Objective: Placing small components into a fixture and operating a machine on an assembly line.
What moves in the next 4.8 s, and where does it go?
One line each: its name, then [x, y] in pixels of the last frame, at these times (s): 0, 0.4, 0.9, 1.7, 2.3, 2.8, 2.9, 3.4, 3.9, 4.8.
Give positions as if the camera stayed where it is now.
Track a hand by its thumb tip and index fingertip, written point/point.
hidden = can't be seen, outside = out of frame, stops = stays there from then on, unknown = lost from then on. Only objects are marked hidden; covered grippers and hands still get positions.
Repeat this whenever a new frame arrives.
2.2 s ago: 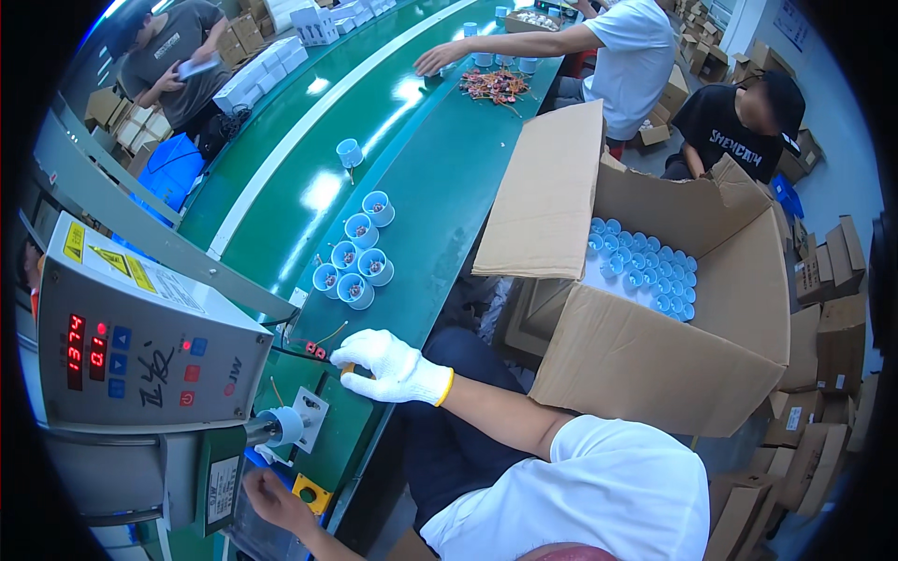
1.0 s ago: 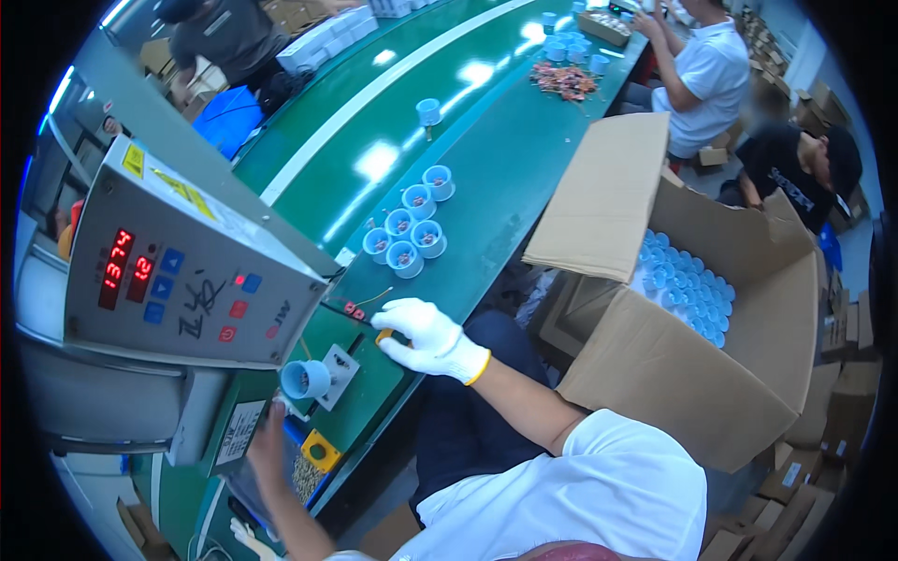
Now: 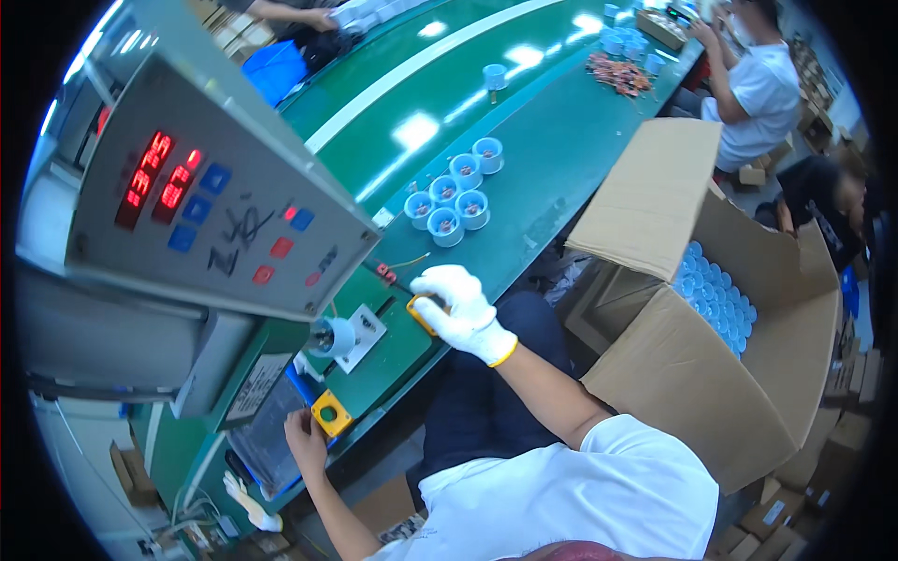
light blue plastic cup housing: [333, 337] [333, 337] [334, 338] [433, 114] stops
light blue plastic cup housing: [487, 154] [487, 154] [487, 154] [415, 242] [338, 350] [336, 350] [341, 350] [354, 346] [322, 356] [320, 348]
right hand: [424, 304]/[421, 287] [429, 299]/[427, 284] [339, 354]/[338, 314] [431, 138]/[435, 132] [339, 358]/[330, 316] [332, 355]/[322, 320] [336, 354]/[325, 320] [348, 353]/[330, 322] [326, 357]/[313, 327] [338, 357]/[318, 324]

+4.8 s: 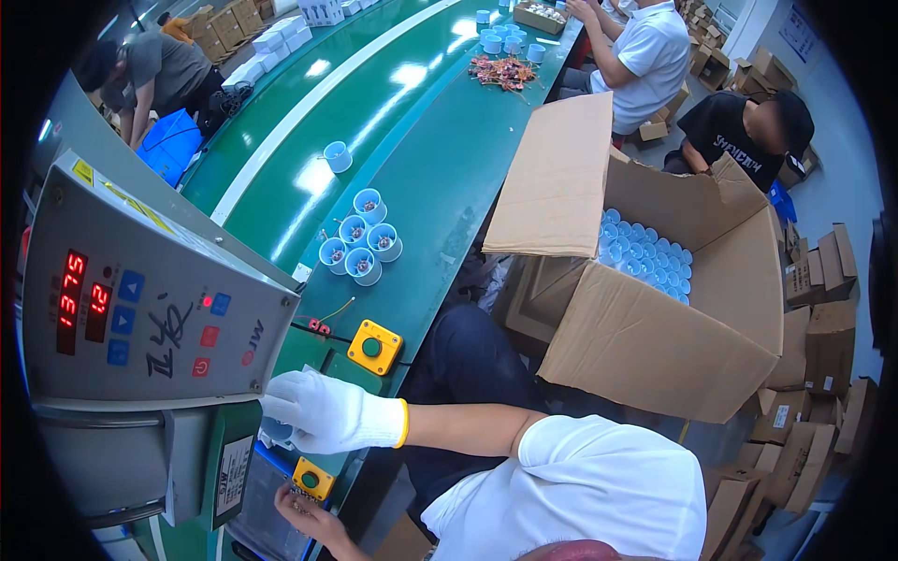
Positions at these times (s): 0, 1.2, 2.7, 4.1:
light blue plastic cup housing: [278, 425] [279, 442] [294, 409] [294, 409]
left hand: [294, 494]/[293, 494] [309, 479]/[306, 477] [324, 492]/[322, 490] [296, 452]/[297, 456]
right hand: [298, 428]/[269, 403] [283, 451]/[265, 419] [368, 364]/[362, 351] [365, 349]/[352, 334]

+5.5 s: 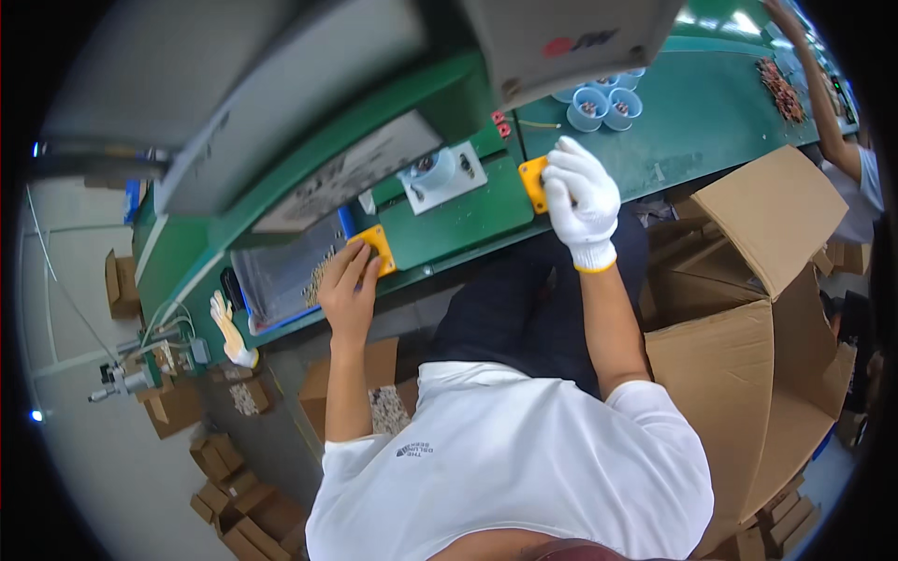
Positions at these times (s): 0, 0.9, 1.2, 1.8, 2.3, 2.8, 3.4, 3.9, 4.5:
light blue plastic cup housing: [432, 170] [432, 170] [432, 170] [509, 49] outside [636, 25] stops
light blue plastic cup housing: [622, 108] [622, 108] [622, 108] [622, 108] [624, 113] [627, 118] [434, 174] [439, 182] [422, 176]
left hand: [383, 258]/[371, 247] [340, 234]/[347, 226] [344, 221]/[343, 217] [376, 209]/[374, 208] [378, 203]/[374, 205] [371, 209]/[369, 209] [389, 212]/[381, 207] [387, 217]/[381, 212] [397, 218]/[390, 215]
right hand: [547, 180]/[551, 171] [577, 161]/[567, 150] [574, 160]/[567, 151] [422, 172]/[439, 120] [535, 1]/outside [624, 141]/[637, 134] [427, 183]/[437, 137] [430, 189]/[431, 136] [424, 179]/[418, 144]

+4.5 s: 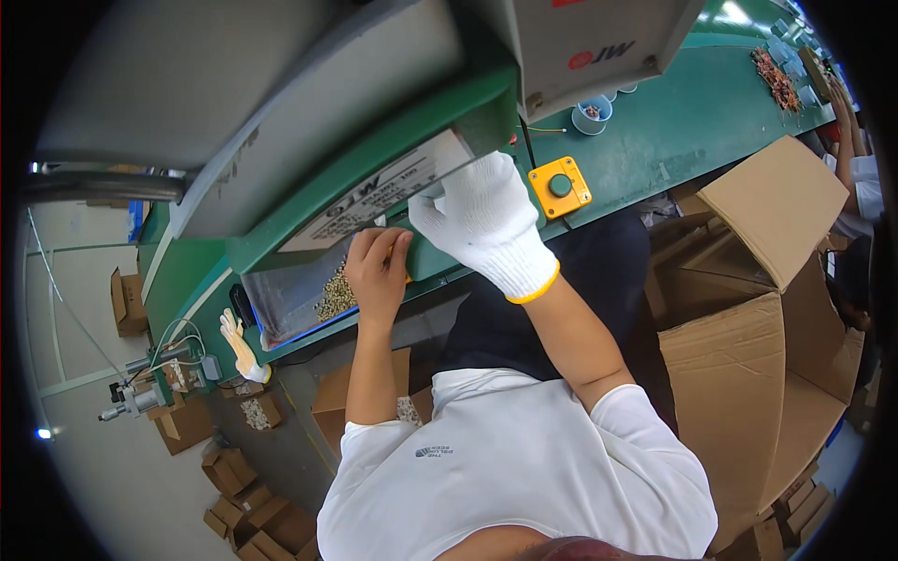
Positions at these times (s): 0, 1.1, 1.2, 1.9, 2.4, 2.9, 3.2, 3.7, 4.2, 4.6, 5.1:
light blue plastic cup housing: [432, 194] [445, 177] stops
left hand: [407, 235]/[400, 232] [365, 234]/[360, 240] [364, 232]/[359, 239] [368, 232]/[362, 226] [412, 173]/[403, 170] [418, 173]/[410, 162] [380, 259]/[375, 248] [455, 311]/[448, 303] [570, 362]/[571, 350] [566, 360]/[568, 358] [562, 405]/[560, 395]
right hand: [433, 196]/[425, 161] [558, 182]/[562, 166] [557, 181]/[561, 165] [560, 178]/[560, 163] [562, 178]/[563, 166] [563, 178]/[565, 167] [560, 182]/[562, 175] [529, 285]/[541, 290] [519, 321]/[525, 322] [507, 306]/[508, 293] [627, 280]/[574, 257]

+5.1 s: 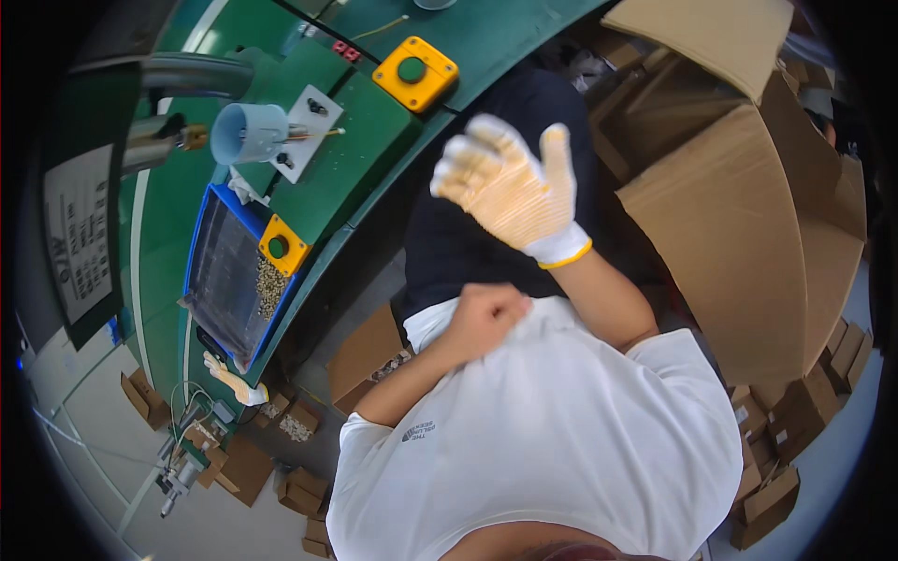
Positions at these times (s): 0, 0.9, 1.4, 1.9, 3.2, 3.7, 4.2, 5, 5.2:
light blue plastic cup housing: outside outside outside hidden [276, 135] [283, 150] [276, 145] [264, 139] [264, 139]
left hand: [536, 310]/[531, 298] [540, 296]/[530, 299] [271, 258]/[260, 250] [284, 252]/[265, 237] [266, 252]/[268, 254] [266, 253]/[266, 253] [295, 258]/[296, 252] [274, 208]/[269, 201] [281, 204]/[280, 206]
right hand: [548, 141]/[466, 139] [592, 226]/[464, 177] [279, 144]/[264, 55] unknown

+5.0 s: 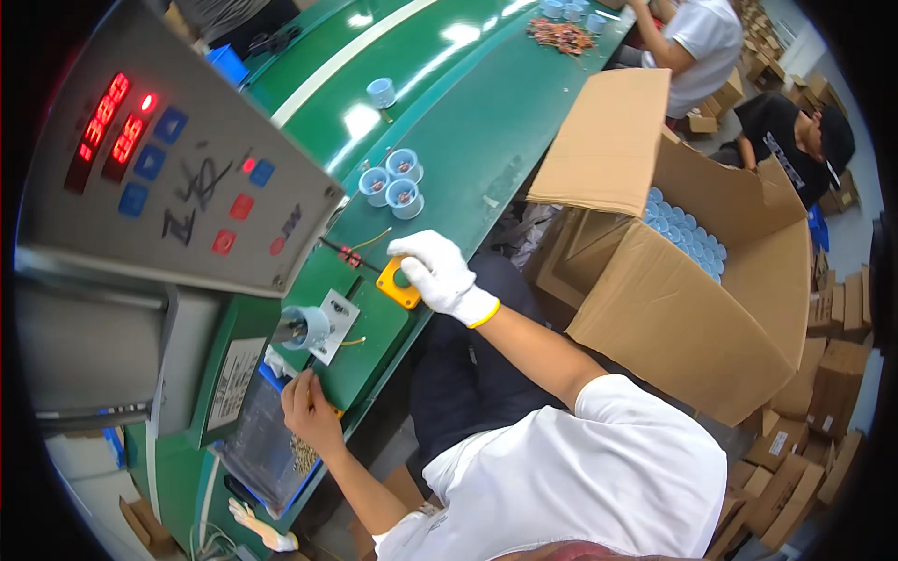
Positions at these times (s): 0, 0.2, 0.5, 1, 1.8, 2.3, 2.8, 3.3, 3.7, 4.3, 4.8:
light blue plastic cup housing: [305, 328] [305, 328] [305, 328] [305, 328] [305, 328] [305, 328] [305, 328] [305, 328] [305, 328] [305, 328] [333, 298]
left hand: [307, 384]/[303, 379] [314, 382]/[313, 384] [301, 379]/[300, 380] [300, 322]/[281, 305] [310, 329]/[289, 303] [304, 334]/[296, 319] [321, 409]/[310, 407] [278, 446]/[274, 448] [312, 451]/[307, 450] [309, 439]/[308, 444] [308, 440]/[307, 445]
right hand: [401, 267]/[393, 253] [408, 261]/[398, 250] [410, 257]/[400, 247] [411, 252]/[399, 241] [409, 252]/[396, 243] [407, 261]/[395, 253] [412, 277]/[403, 269] [429, 246]/[412, 235] [433, 237]/[414, 229] [405, 286]/[394, 271] [327, 297]/[323, 259]

